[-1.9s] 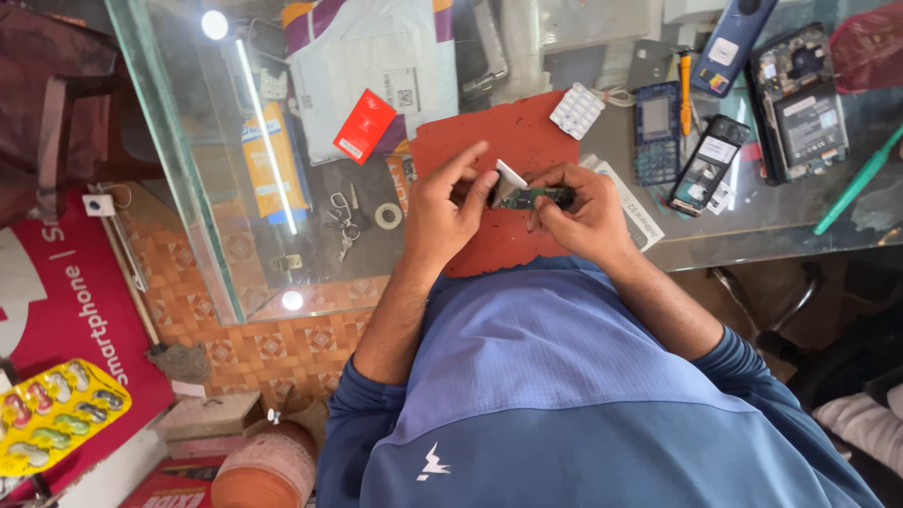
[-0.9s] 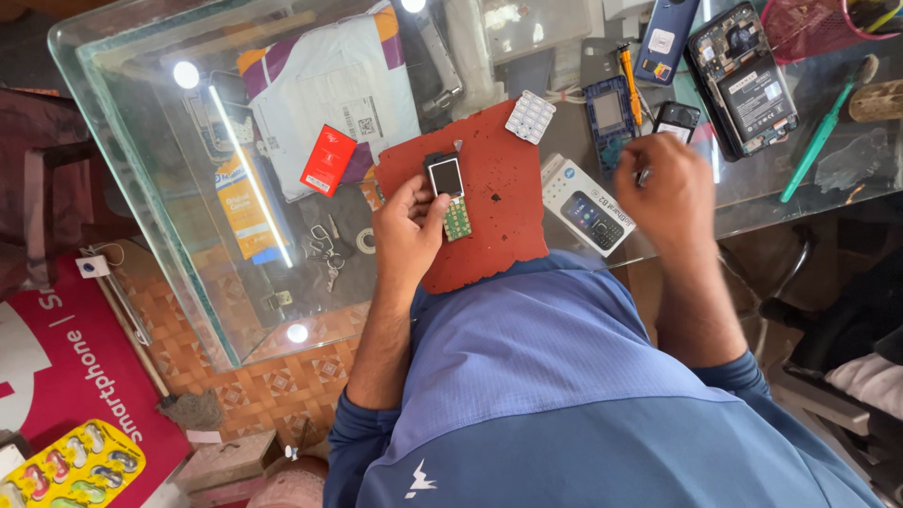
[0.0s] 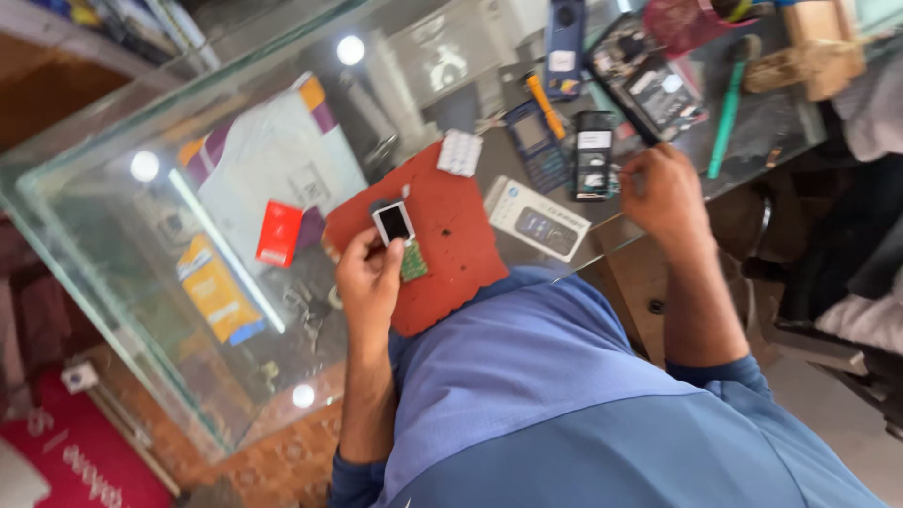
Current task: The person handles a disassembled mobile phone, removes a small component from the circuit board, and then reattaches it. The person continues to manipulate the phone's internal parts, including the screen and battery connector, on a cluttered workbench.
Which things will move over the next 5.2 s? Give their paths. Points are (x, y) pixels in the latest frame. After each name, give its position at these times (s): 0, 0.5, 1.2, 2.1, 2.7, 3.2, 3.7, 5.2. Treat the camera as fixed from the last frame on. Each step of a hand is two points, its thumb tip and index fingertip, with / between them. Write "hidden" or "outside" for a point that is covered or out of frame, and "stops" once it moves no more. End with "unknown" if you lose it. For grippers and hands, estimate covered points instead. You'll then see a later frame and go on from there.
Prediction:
white perforated keypad contact sheet: (615, 179) (599, 183) (572, 189) (445, 260) (448, 262) stops
left hand: (397, 243)/(389, 229) (410, 246)/(392, 226) (402, 252)/(392, 229) (402, 281)/(383, 242) stops
right hand: (624, 177)/(632, 170) (634, 178)/(637, 157) (588, 189)/(584, 187) (447, 272)/(443, 255) (445, 267)/(444, 259) (448, 265)/(447, 258) (449, 271)/(448, 266) (440, 262)/(445, 263)

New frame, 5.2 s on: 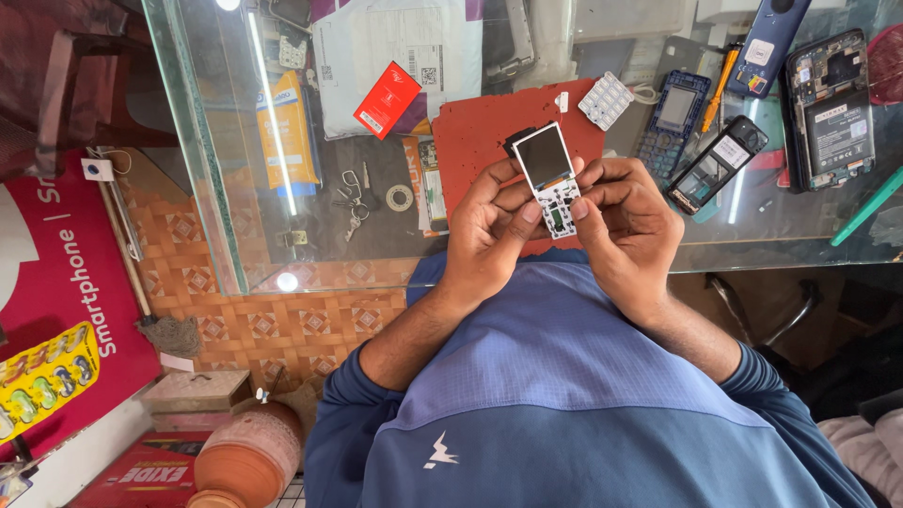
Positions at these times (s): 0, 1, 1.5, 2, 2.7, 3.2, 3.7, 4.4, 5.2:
green phone circuit board with screen: (549, 178) (548, 176) (551, 178) (551, 178) (550, 180) (532, 169) (596, 200) (564, 221) (558, 214)
white perforated keypad contact sheet: (560, 209) (560, 209) (563, 211) (562, 212) (562, 211) (563, 188) (622, 195) (564, 205) (556, 211)
left hand: (533, 204)/(535, 159) (548, 212)/(539, 160) (552, 213)/(538, 163) (550, 212)/(541, 166) (549, 212)/(539, 167) (539, 190)/(526, 139) (440, 179)/(498, 198) (559, 217)/(575, 167) (564, 212)/(586, 192)
right hand: (578, 202)/(580, 205) (575, 201)/(578, 202) (579, 200)/(581, 203) (578, 198)/(580, 201) (573, 200)/(579, 197) (552, 220)/(574, 167) (622, 197)/(627, 179) (579, 201)/(591, 186) (578, 200)/(588, 193)

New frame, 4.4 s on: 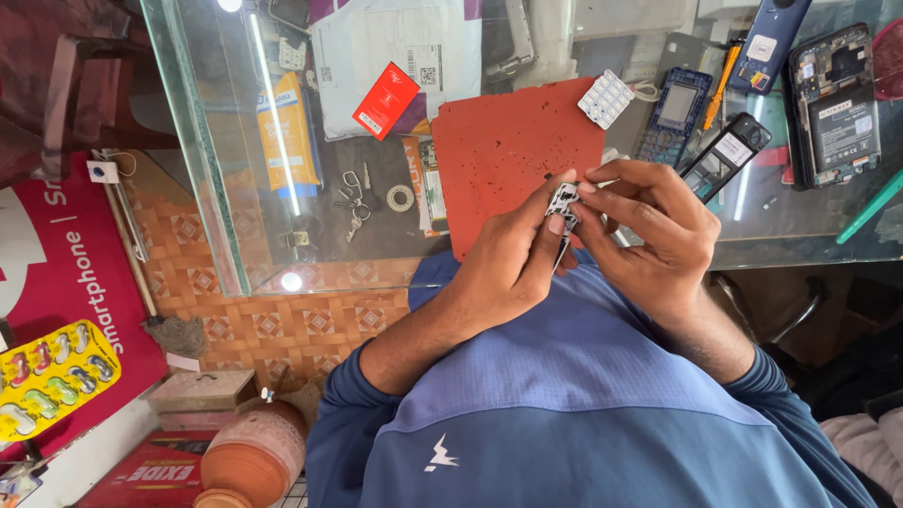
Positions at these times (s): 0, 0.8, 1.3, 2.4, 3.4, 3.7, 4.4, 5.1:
left hand: (559, 218)/(574, 168) (563, 213)/(585, 193) (558, 214)/(583, 185) (551, 248)/(582, 185) (548, 246)/(551, 153) (555, 247)/(554, 153) (554, 247)/(567, 165) (559, 240)/(572, 170)

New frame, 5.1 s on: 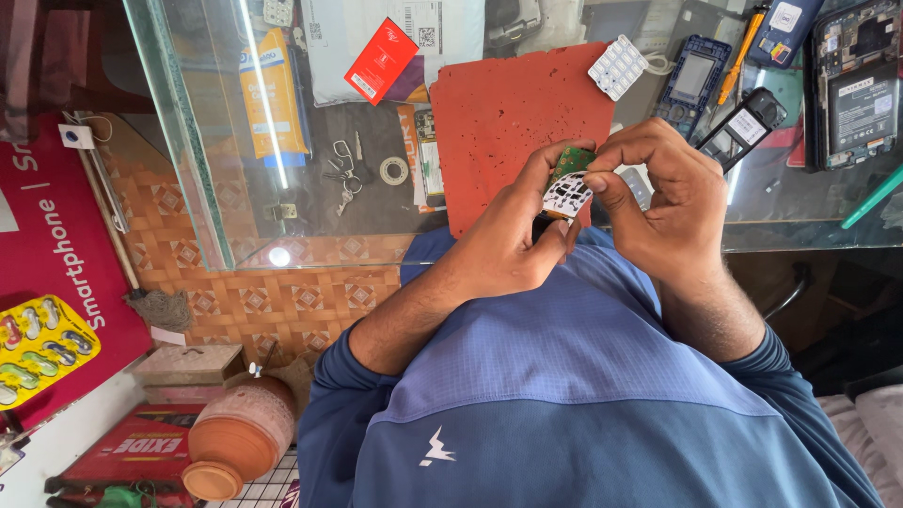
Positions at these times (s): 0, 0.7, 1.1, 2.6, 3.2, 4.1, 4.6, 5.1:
left hand: (569, 223)/(587, 149) (564, 223)/(587, 147) (564, 224)/(586, 146) (574, 191)/(589, 149) stops

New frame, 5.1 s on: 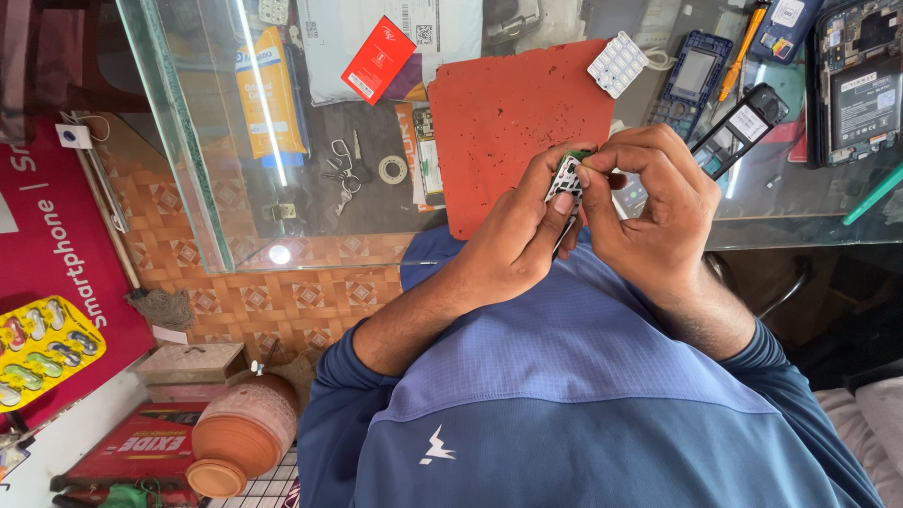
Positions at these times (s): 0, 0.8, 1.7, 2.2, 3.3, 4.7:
white perforated keypad contact sheet: (566, 181) (564, 181) (568, 178) (569, 191) (550, 194) (566, 205)
left hand: (572, 194)/(589, 148) (572, 193)/(586, 148) (564, 186)/(586, 159) (559, 195)/(583, 165) (562, 198)/(577, 171) (564, 192)/(582, 187)
right hand: (586, 166)/(600, 162) (583, 166)/(601, 164) (573, 177)/(603, 163) (581, 187)/(613, 170) (580, 188)/(599, 180) (604, 203)/(595, 179)

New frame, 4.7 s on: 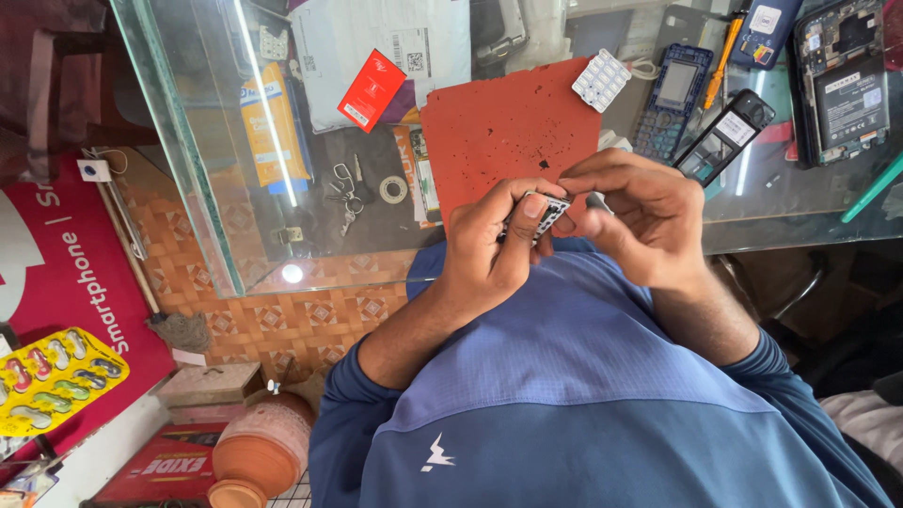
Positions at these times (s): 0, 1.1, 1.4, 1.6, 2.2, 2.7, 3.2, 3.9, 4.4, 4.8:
green phone circuit board with screen: (540, 216) (530, 237) (529, 243) (525, 246) (528, 202) (570, 179) (581, 156) (540, 154) (533, 178) (546, 164)
black phone rear housing with white label: (724, 140) (724, 140) (724, 140) (724, 140) (724, 140) (724, 140) (724, 140) (601, 163) (451, 220) (490, 209)
left hand: (540, 201)/(559, 195) (586, 280)/(585, 275) (587, 279)/(595, 264) (586, 283)/(599, 257) (573, 235)/(575, 204) (564, 198)/(590, 144) (548, 167)/(586, 132) (525, 201)/(528, 137) (386, 197)/(438, 172) (433, 181)/(492, 159)
right hand: (581, 209)/(572, 186) (620, 266)/(611, 239) (631, 257)/(610, 237) (630, 248)/(607, 235) (583, 203)/(569, 201) (597, 176)/(594, 165) (668, 138)/(704, 118) (588, 196)/(630, 126) (538, 194)/(546, 172) (553, 173)/(558, 154)

